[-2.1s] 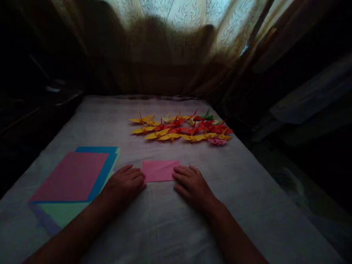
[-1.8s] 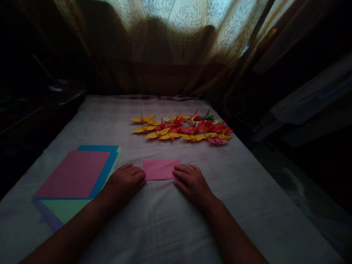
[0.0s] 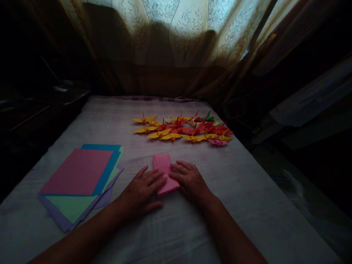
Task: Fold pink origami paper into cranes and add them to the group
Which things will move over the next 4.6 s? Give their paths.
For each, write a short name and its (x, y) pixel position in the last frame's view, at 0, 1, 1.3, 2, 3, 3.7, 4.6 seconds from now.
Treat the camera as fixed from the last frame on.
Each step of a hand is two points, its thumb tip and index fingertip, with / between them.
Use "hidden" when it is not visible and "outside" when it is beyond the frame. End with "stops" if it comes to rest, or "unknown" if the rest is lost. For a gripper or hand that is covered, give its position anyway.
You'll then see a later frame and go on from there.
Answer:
folded pink origami paper: (166, 173) (163, 165) stops
left hand: (160, 202)/(166, 179) (164, 199)/(168, 175) (164, 199)/(167, 174) (165, 199)/(166, 176) (165, 198)/(166, 175) (164, 181)/(164, 167) (155, 173)/(159, 161)
right hand: (175, 178)/(168, 175) (172, 168)/(172, 157) (171, 166)/(171, 158) (164, 174)/(162, 161) (172, 190)/(171, 169) (167, 191)/(167, 171) (170, 193)/(168, 173)

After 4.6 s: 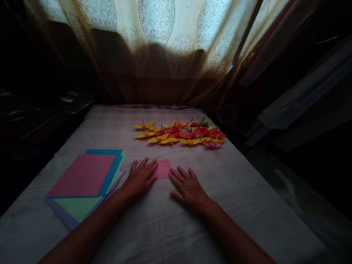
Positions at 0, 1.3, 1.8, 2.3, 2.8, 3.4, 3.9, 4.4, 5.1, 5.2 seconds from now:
left hand: (155, 176)/(159, 164) (157, 181)/(159, 182) (153, 187)/(158, 183) (151, 179)/(151, 174) (157, 186)/(162, 181) (159, 190)/(161, 181) stops
right hand: (170, 193)/(168, 175) (171, 177)/(171, 177) (165, 182)/(163, 178) (164, 180)/(164, 183) (165, 176)/(167, 181) (167, 177)/(166, 180) (176, 175)/(170, 174) (169, 183)/(163, 180) stops

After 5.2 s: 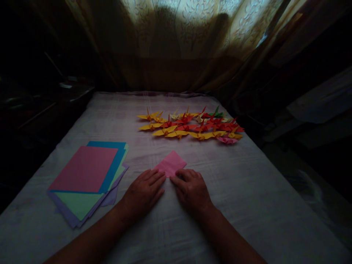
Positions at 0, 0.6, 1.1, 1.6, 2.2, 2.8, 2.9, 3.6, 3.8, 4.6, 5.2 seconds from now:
folded pink origami paper: (171, 166) (169, 167) (170, 166) (170, 166) (171, 165) (175, 179) (176, 180) (179, 178) (178, 178) (171, 172) (172, 168)
left hand: (162, 189)/(166, 178) (144, 189)/(149, 179) (157, 190)/(158, 178) (151, 180)/(152, 178) (160, 173)/(162, 173) (157, 171)/(158, 151) (155, 171)/(167, 159) (173, 202)/(176, 177) (172, 200)/(175, 176) (165, 185)/(162, 187) (170, 193)/(175, 183)
right hand: (176, 183)/(170, 178) (177, 184)/(170, 179) (177, 183)/(170, 179) (181, 184)/(173, 179) (179, 178)/(174, 170) (184, 170)/(181, 173) (183, 171)/(180, 173) (190, 172)/(181, 166) (188, 175)/(180, 170) (178, 182)/(176, 183) (177, 175)/(178, 178)

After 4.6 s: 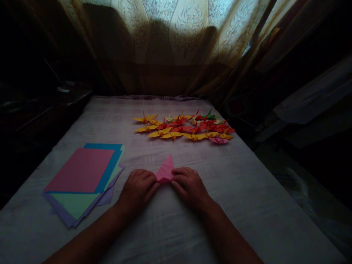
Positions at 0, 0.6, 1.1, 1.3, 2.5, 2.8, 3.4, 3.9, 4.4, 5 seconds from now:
folded pink origami paper: (166, 172) (167, 168) (166, 169) (167, 169) (164, 172) (165, 170) (168, 169) (165, 166) (160, 179) (161, 178)
left hand: (159, 184)/(157, 186) (164, 191)/(170, 182) (167, 194)/(170, 182) (166, 193)/(170, 182) (145, 193)/(150, 184) (159, 180)/(158, 167) (159, 180)/(163, 169) (164, 183)/(158, 160) (161, 184)/(162, 173) (163, 187)/(165, 176)
right hand: (173, 181)/(170, 182) (172, 174)/(173, 178) (173, 174)/(173, 177) (174, 175)/(173, 177) (173, 176)/(173, 178) (174, 175)/(173, 176) (173, 175)/(174, 167) (170, 176)/(168, 170) (163, 179)/(161, 171) (162, 182)/(161, 174)

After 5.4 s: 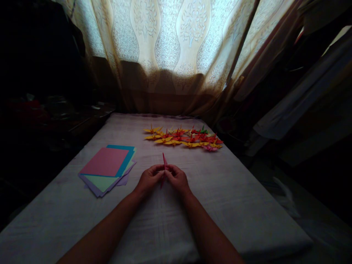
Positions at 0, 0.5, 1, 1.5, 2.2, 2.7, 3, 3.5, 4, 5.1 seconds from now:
folded pink origami paper: (164, 169) (164, 169) (163, 168) (163, 169) (165, 169) (165, 173) (165, 174) (166, 170) (167, 172) (171, 178)
left hand: (167, 172)/(167, 167) (166, 171)/(166, 167) (166, 168)/(166, 165) (164, 168)/(165, 165) (158, 171)/(163, 161) (157, 174)/(164, 162) (161, 175)/(164, 162) (162, 171)/(165, 160) (166, 166)/(171, 164) (166, 182)/(172, 173)
right hand: (165, 171)/(164, 166) (165, 171)/(164, 167) (165, 170)/(162, 168) (167, 170)/(164, 170) (173, 168)/(169, 169) (174, 170)/(170, 168) (171, 169)/(169, 166) (173, 170)/(170, 166) (166, 169)/(169, 164) (176, 177)/(171, 169)

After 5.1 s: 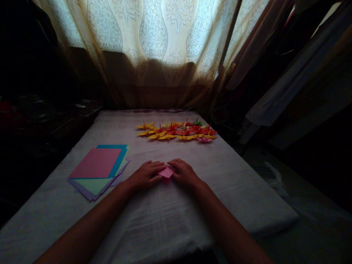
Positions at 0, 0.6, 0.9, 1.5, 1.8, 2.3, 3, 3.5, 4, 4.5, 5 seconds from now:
folded pink origami paper: (166, 173) (166, 174) (164, 174) (163, 174) (162, 174) (165, 175) (167, 175) (166, 173) (161, 170) (153, 163) (153, 163)
left hand: (162, 178)/(167, 168) (161, 181)/(166, 171) (156, 187)/(161, 176) (156, 185)/(159, 175) (154, 187)/(157, 176) (160, 180)/(162, 173) (162, 179)/(165, 171) (162, 169)/(162, 170) (158, 167)/(156, 165) (148, 161)/(148, 155) (147, 162)/(149, 157)
right hand: (172, 172)/(166, 165) (170, 174)/(165, 172) (170, 172)/(166, 171) (164, 170)/(162, 163) (164, 169)/(162, 161) unknown

